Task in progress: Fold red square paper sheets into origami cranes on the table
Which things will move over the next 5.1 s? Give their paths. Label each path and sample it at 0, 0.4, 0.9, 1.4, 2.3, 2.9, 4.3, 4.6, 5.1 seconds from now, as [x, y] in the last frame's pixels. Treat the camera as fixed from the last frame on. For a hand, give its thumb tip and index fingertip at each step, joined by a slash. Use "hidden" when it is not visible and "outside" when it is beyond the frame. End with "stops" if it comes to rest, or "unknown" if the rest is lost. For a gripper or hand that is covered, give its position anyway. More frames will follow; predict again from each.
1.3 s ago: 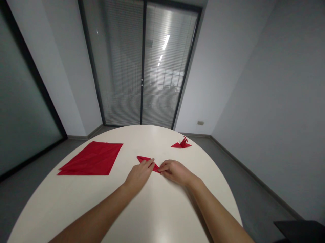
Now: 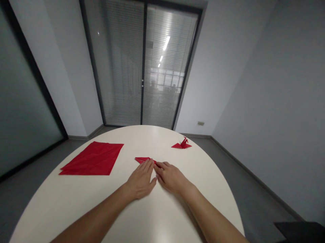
partly folded red paper crane: [151, 163] [151, 163] [152, 163] [152, 163] [152, 163] [154, 166] [154, 169] stops
left hand: [156, 178]/[154, 164] [155, 178]/[154, 164] [155, 179]/[154, 163] [155, 178]/[154, 163] [155, 178]/[154, 163] [151, 169]/[157, 167] [150, 165]/[152, 165] [150, 166]/[153, 164] [151, 168]/[154, 169]
right hand: [158, 174]/[153, 166] [156, 175]/[152, 167] [162, 174]/[161, 174] [168, 174]/[168, 176] [170, 169]/[169, 171] [161, 169]/[158, 170] [160, 166]/[155, 167] [159, 168]/[155, 167] [159, 170]/[157, 170]

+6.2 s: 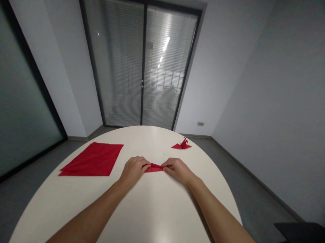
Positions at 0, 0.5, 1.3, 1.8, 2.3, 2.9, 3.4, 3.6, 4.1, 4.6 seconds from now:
partly folded red paper crane: [152, 167] [152, 167] [157, 166] [158, 172] [159, 170] [158, 164] [155, 170] [155, 171] [154, 170] [153, 167]
left hand: [149, 165]/[150, 167] [149, 164]/[149, 165] [154, 168]/[156, 169] [154, 175]/[155, 177] [153, 167]/[155, 168] [150, 162]/[153, 163] [153, 167]/[154, 166] [152, 167]/[154, 166] [152, 165]/[153, 166] [149, 162]/[151, 165]
right hand: [165, 168]/[160, 168] [166, 168]/[160, 167] [161, 164]/[159, 163] [160, 169]/[159, 170] [159, 166]/[158, 166] [160, 162]/[162, 166] [157, 168]/[156, 167] stops

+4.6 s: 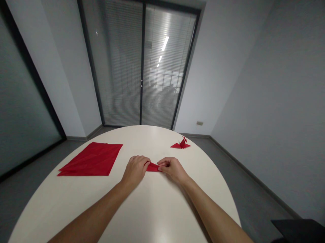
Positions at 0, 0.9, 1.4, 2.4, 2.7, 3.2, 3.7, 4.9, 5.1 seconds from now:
left hand: [148, 162]/[150, 164] [145, 162]/[150, 161] [144, 162]/[150, 161] [148, 168]/[152, 170] [148, 172]/[153, 173] [154, 170]/[152, 172] [156, 172]/[155, 169] [154, 181]/[158, 171] [151, 178]/[158, 174]
right hand: [158, 168]/[157, 165] [162, 168]/[162, 168] [160, 172]/[159, 167] [161, 169]/[156, 170] [163, 170]/[157, 172] [162, 179]/[158, 180] [164, 183]/[159, 183] [160, 177]/[157, 168] [161, 170]/[159, 168]

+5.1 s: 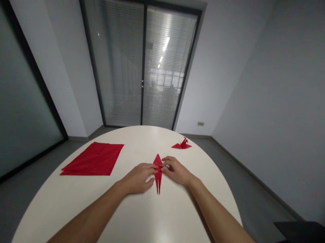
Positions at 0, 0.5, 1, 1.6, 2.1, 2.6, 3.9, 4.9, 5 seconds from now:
left hand: [153, 178]/[159, 174] [152, 175]/[158, 173] [155, 171]/[155, 173] [154, 171]/[157, 166] [153, 172]/[158, 170] [155, 169]/[157, 169] [151, 170]/[153, 170] [151, 178]/[157, 181] [150, 179]/[156, 181]
right hand: [162, 170]/[160, 168] [162, 169]/[161, 170] [163, 169]/[163, 153] [162, 170]/[160, 169] [165, 174]/[161, 174] [161, 170]/[159, 165] [164, 171]/[162, 171] [167, 178]/[166, 179] unknown

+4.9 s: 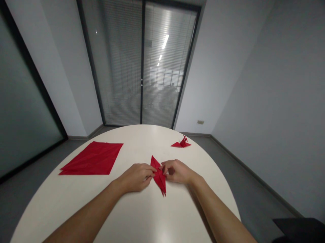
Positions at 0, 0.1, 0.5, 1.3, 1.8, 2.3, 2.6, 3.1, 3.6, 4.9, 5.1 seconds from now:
partly folded red paper crane: [159, 175] [159, 175] [158, 175] [159, 175] [160, 169] [159, 167] [156, 164] [156, 165] [157, 171] stops
left hand: [150, 177]/[156, 180] [150, 178]/[156, 180] [153, 178]/[157, 179] [152, 181]/[157, 184] [153, 185]/[159, 181] [154, 182]/[162, 173] [153, 179]/[161, 171] [151, 170]/[157, 164] [153, 169]/[158, 170] [153, 171]/[156, 160] [153, 170]/[155, 163]

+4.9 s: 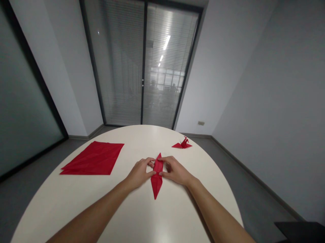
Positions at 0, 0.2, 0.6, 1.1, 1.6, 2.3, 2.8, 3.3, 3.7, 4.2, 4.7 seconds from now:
left hand: [154, 172]/[156, 161] [154, 171]/[156, 164] [155, 170]/[157, 168] [155, 168]/[157, 168] [153, 167]/[154, 167] [151, 165]/[152, 167] [150, 167]/[155, 169] [153, 172]/[156, 174] [150, 170]/[157, 170] [150, 169]/[157, 169] [149, 170]/[155, 171]
right hand: [160, 174]/[158, 160] [160, 174]/[163, 149] [160, 172]/[158, 162] [160, 167]/[162, 169] [160, 167]/[161, 167] [161, 165]/[161, 168] [160, 163]/[160, 166] [162, 169]/[157, 167] [165, 173]/[154, 167] [163, 169]/[156, 167] [163, 172]/[155, 170]

